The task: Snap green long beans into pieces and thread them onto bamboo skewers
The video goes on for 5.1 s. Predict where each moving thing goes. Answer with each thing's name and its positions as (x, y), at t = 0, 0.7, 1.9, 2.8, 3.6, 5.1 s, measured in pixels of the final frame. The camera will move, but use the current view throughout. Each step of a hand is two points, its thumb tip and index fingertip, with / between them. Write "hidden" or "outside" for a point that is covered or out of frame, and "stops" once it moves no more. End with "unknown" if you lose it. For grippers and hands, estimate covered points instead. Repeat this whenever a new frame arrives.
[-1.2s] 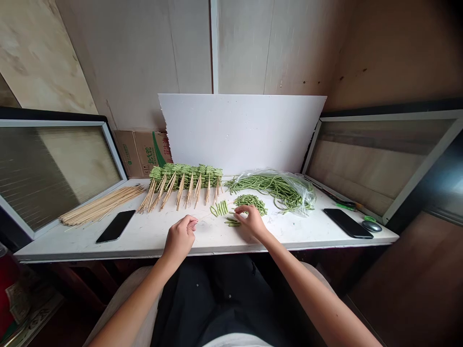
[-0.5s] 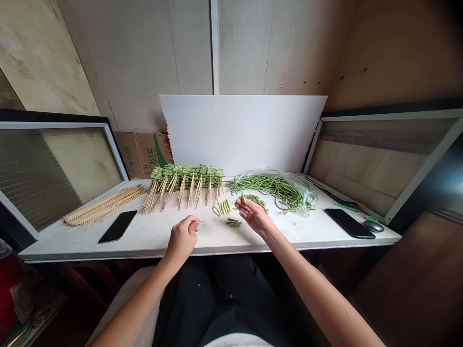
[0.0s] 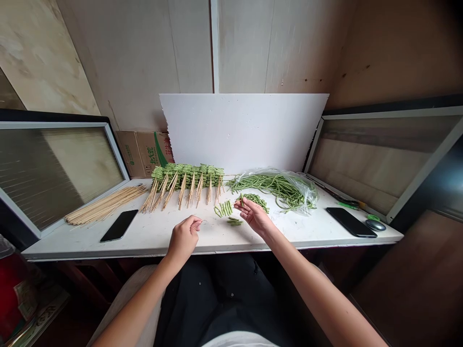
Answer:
short green bean piece: (241, 200) (240, 200) (234, 204) (229, 203) (231, 205) (229, 207)
short green bean piece: hidden hidden hidden (235, 220) (238, 206) (238, 201)
right hand: (243, 199)/(240, 200) (243, 199)/(239, 201) (236, 204)/(234, 206) (234, 219)/(235, 220) (237, 206)/(236, 206) (242, 201)/(237, 203)

